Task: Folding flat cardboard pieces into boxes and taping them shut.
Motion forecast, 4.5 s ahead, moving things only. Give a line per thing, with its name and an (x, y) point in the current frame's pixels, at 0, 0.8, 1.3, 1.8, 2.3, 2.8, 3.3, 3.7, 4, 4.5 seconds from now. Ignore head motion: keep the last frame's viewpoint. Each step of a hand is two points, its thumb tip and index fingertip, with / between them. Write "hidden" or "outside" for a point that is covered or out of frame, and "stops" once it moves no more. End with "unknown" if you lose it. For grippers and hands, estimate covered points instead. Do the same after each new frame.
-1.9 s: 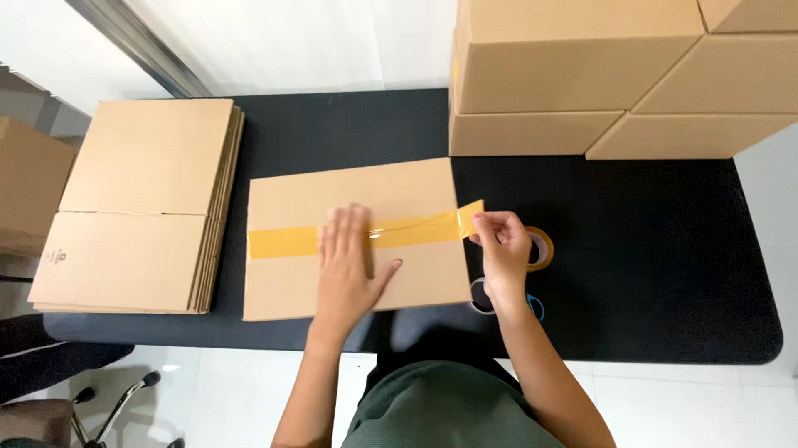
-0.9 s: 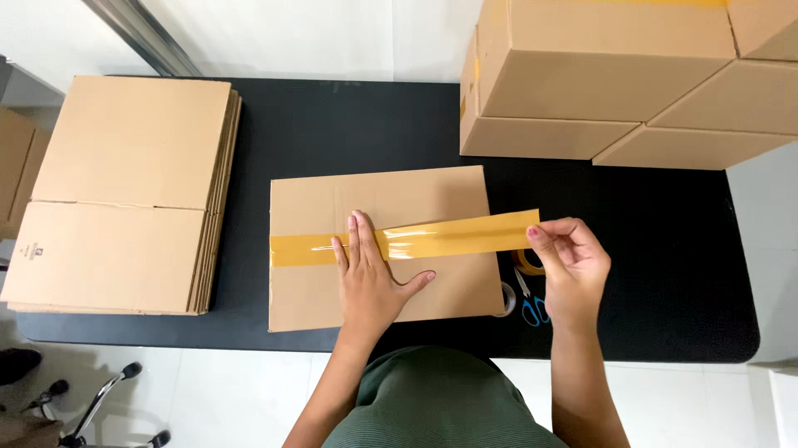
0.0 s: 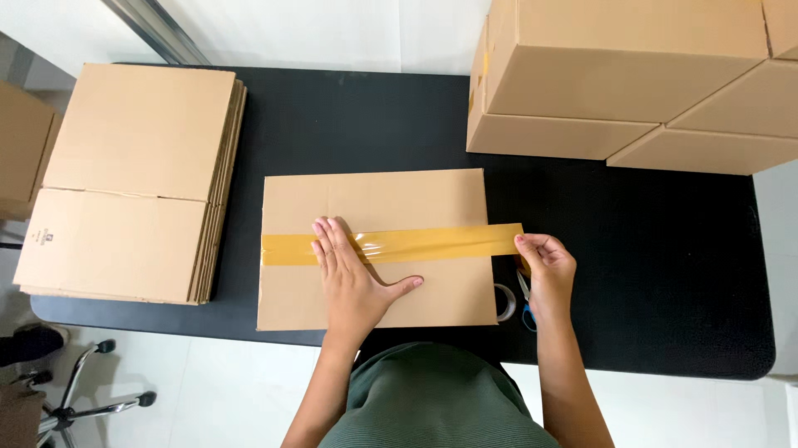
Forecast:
strip of tan packing tape: (397, 245) (403, 249) (401, 257) (403, 256) (402, 256) (407, 259) (403, 257) (399, 255) (390, 254) (383, 248)
right hand: (514, 239)/(518, 238) (526, 249)/(536, 258) (529, 265)/(542, 268) (531, 263)/(545, 264) (534, 267)/(532, 270) (533, 271)/(531, 271) (528, 269)/(530, 271) (520, 267)/(522, 270) (501, 268)/(500, 270) (502, 271)/(503, 269)

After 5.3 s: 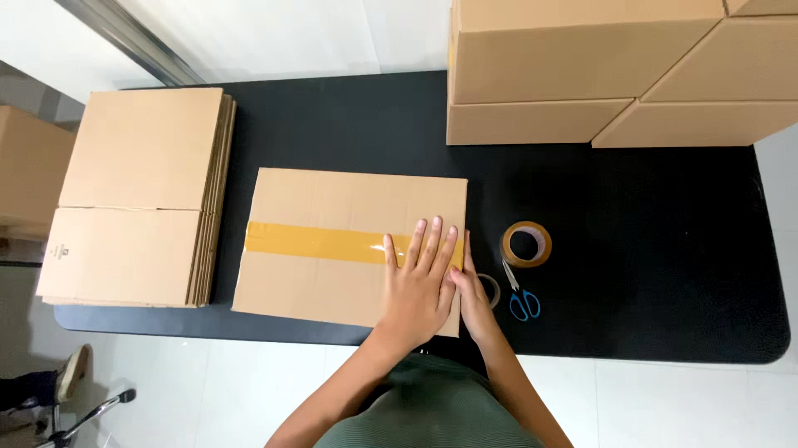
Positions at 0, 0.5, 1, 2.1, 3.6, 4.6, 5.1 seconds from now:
cardboard box: (354, 250) (352, 249) (349, 243) (313, 254) (319, 262) stops
roll of tan packing tape: (486, 291) (486, 291) (486, 291) (486, 291) (486, 291) (468, 280) (353, 252)
left hand: (449, 277)/(455, 230) (301, 233)/(252, 210) (244, 208)/(288, 220) (274, 282)/(262, 224) (334, 271)/(320, 236) unknown
right hand: (451, 267)/(465, 232) (452, 265)/(467, 228) (462, 207)/(447, 202) (381, 253)/(384, 225) (402, 273)/(387, 259) (464, 302)/(468, 301) (346, 291)/(347, 233)

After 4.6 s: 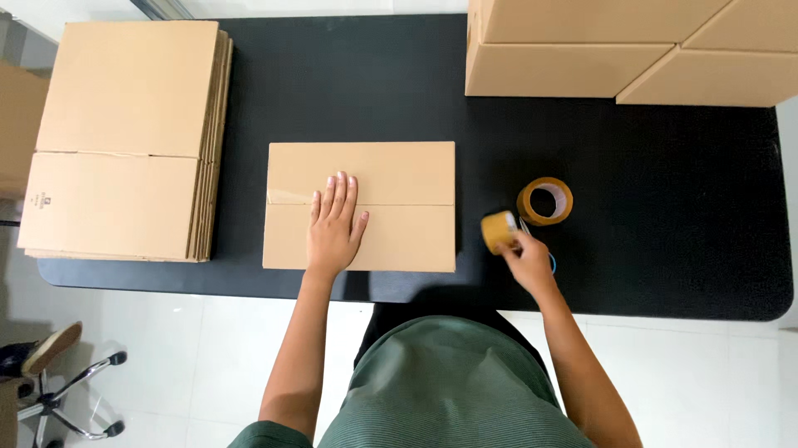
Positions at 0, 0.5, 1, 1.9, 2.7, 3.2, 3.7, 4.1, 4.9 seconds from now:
cardboard box: (359, 203) (359, 203) (338, 191) stops
roll of tan packing tape: (500, 231) (399, 189) (325, 185) (313, 183) (317, 193) (335, 188) (327, 192) (330, 191) (335, 192)
right hand: (497, 253)/(502, 251) (399, 229)/(400, 168) (321, 214)/(309, 193) (325, 205)/(316, 198) (316, 214)/(317, 223) (338, 222)/(335, 220) (331, 219)/(332, 218) (335, 222)/(334, 220) (340, 224)/(340, 221)

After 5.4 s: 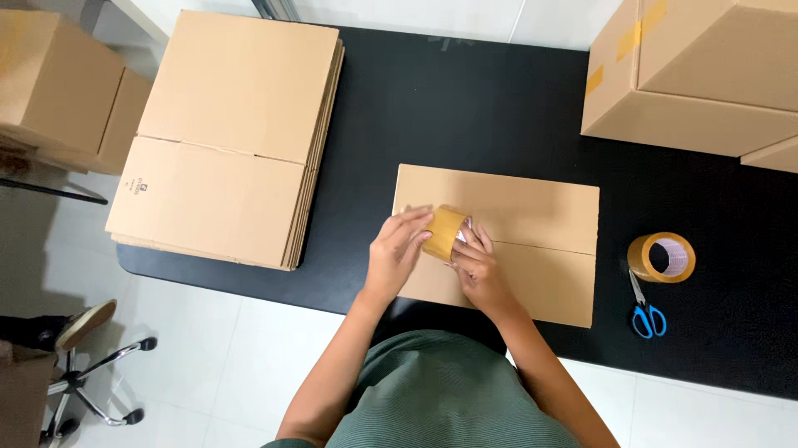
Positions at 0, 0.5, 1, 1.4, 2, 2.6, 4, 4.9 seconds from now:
left hand: (430, 233)/(433, 210) (425, 231)/(424, 223) (422, 228)/(416, 227) (420, 236)/(413, 231) (422, 223)/(421, 214) (420, 216)/(419, 219) (366, 221)/(364, 226) (374, 216)/(371, 196)
right hand: (444, 263)/(441, 259) (443, 262)/(445, 264) (444, 262)/(448, 266) (440, 261)/(443, 261) (441, 259)/(440, 254) (433, 250)/(447, 241) (472, 240)/(466, 212) (470, 240)/(463, 218)

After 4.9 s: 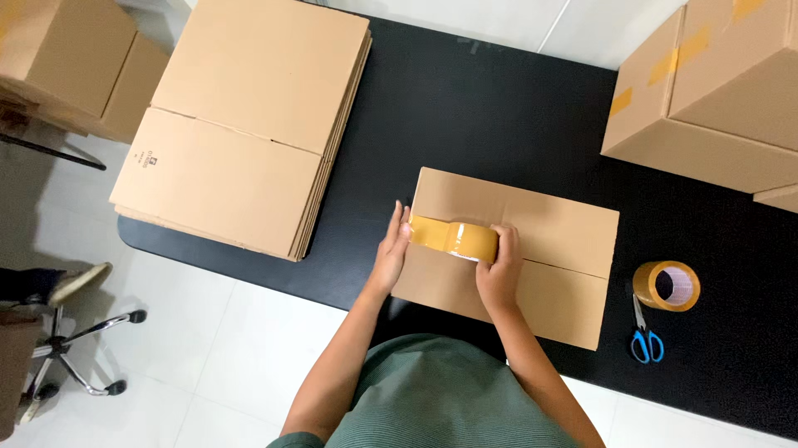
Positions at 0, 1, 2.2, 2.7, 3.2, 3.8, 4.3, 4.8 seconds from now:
cardboard box: (506, 255) (526, 253) (539, 255) (530, 255) (556, 262) (547, 264) (549, 263) (570, 273)
roll of tan packing tape: (474, 243) (635, 285) (627, 282) (612, 281) (621, 283) (625, 286) (602, 280) (678, 294)
left hand: (401, 221)/(398, 198) (435, 276)/(461, 190) (433, 270)/(457, 191) (428, 275)/(453, 192) (541, 299)/(517, 241) (496, 246)/(456, 213) (493, 243)/(450, 216) (701, 323)/(716, 280)
right hand: (494, 253)/(490, 231) (648, 289)/(646, 272) (641, 287)/(645, 271) (624, 284)/(632, 270) (636, 284)/(637, 277) (644, 287)/(638, 277) (609, 286)/(606, 281) (692, 298)/(710, 283)

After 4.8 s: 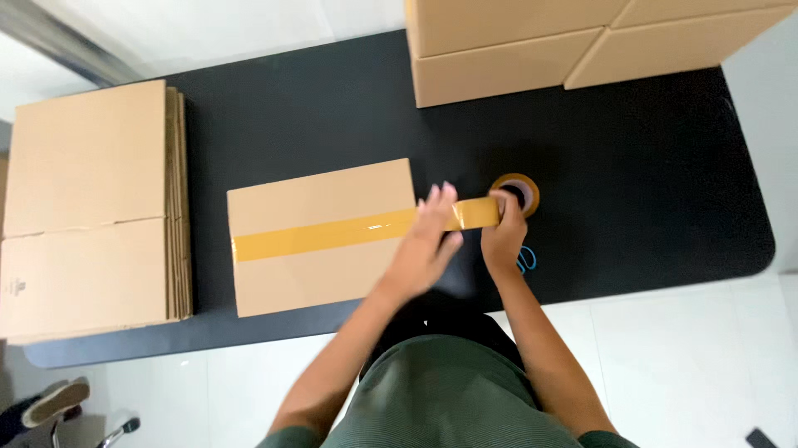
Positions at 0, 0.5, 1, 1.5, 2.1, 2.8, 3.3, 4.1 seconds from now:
roll of tan packing tape: (478, 213) (487, 209) (491, 208) (492, 211) (494, 209) (493, 208) stops
blue-handled scissors: (525, 256) (525, 256) (504, 255) (465, 291) (468, 253) stops
left hand: (459, 236)/(458, 194) (475, 216)/(478, 209) (479, 212)/(476, 207) (480, 216)/(485, 209) (478, 217)/(486, 207) (474, 215)/(482, 206) (474, 209)/(481, 202) (474, 208)/(480, 200)
right hand: (492, 210)/(493, 192) (484, 233)/(511, 205) (505, 273)/(516, 264) (459, 309)/(458, 295) (463, 258)/(460, 259) (470, 268)/(463, 265) (466, 259)/(464, 267) (460, 263)/(459, 266)

